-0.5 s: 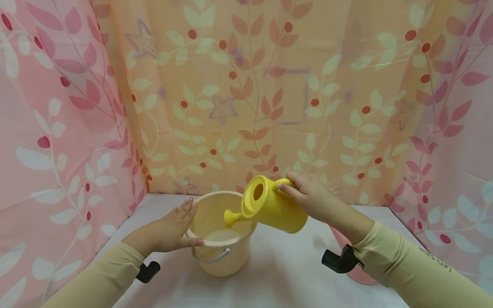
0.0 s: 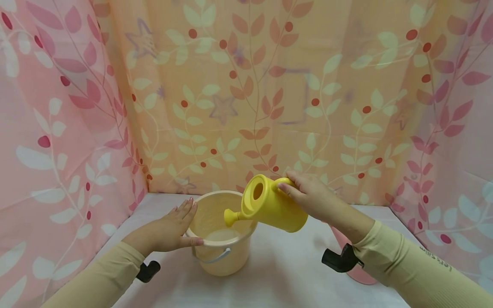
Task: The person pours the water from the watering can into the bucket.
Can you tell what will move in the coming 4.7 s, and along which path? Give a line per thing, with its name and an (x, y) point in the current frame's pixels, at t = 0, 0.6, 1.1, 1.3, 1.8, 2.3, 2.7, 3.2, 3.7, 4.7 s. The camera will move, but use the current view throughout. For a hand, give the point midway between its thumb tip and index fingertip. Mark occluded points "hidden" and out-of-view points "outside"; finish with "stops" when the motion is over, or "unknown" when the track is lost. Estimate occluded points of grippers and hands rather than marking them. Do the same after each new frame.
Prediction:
right hand: (280, 190) (281, 191) (280, 191) (279, 191) (279, 191) (278, 191) (277, 192) (276, 192) (276, 192) (270, 191)

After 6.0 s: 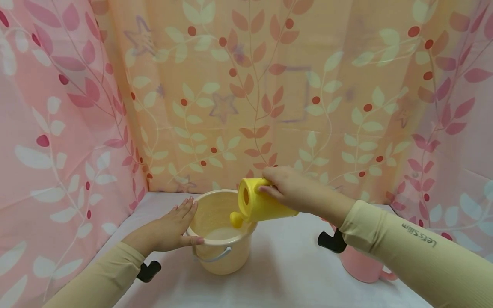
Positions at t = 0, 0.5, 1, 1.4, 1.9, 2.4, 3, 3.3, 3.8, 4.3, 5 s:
yellow watering can: (264, 201) (258, 203) (254, 205) (252, 205) (249, 202) (250, 201) (252, 200) stops
right hand: (262, 191) (256, 192) (251, 195) (250, 197) (248, 196) (250, 196) (255, 195) (256, 195) stops

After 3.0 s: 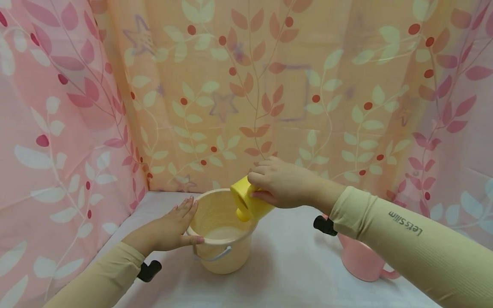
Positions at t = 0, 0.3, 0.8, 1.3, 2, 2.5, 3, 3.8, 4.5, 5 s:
yellow watering can: (252, 199) (253, 199) (253, 201) (254, 201) (255, 201) (254, 201) (255, 200) (253, 196) (260, 190) (274, 190)
right hand: (255, 194) (256, 194) (256, 195) (258, 195) (259, 195) (260, 195) (259, 196) (258, 192) (268, 186) (282, 183)

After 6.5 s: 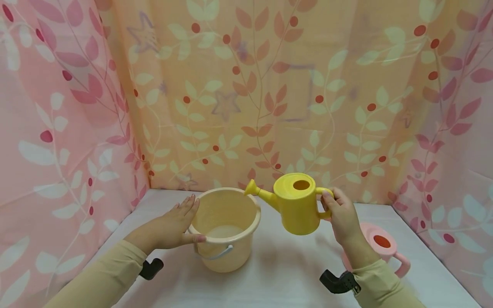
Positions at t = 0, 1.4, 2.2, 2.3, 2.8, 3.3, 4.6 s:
yellow watering can: (297, 204) (297, 224) (295, 230) stops
right hand: (323, 196) (318, 224) (315, 230) (314, 231) (313, 240) (312, 242) (335, 226)

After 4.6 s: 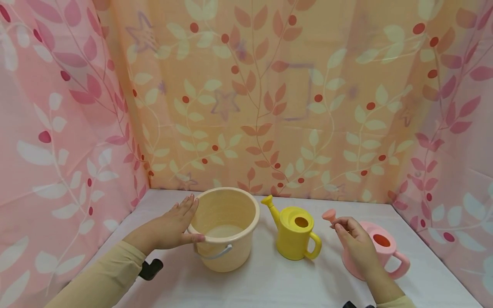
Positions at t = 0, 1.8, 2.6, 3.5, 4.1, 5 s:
right hand: (335, 225) (406, 244) (399, 262) (394, 264) (391, 260) (397, 257)

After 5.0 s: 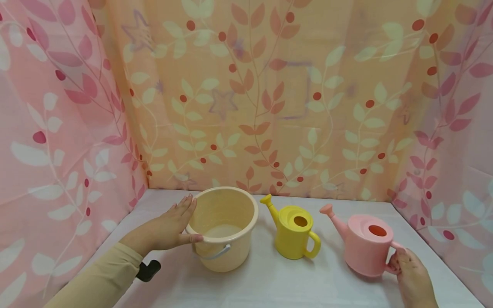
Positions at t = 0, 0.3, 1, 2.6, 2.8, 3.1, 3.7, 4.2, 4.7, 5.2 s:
pink watering can: (367, 245) (369, 238) (351, 214) (296, 203) (292, 204) (289, 206) stops
right hand: (396, 256) (398, 248) (378, 210) (319, 192) (313, 192) (308, 193) (304, 191) (303, 190) (300, 190) (297, 190)

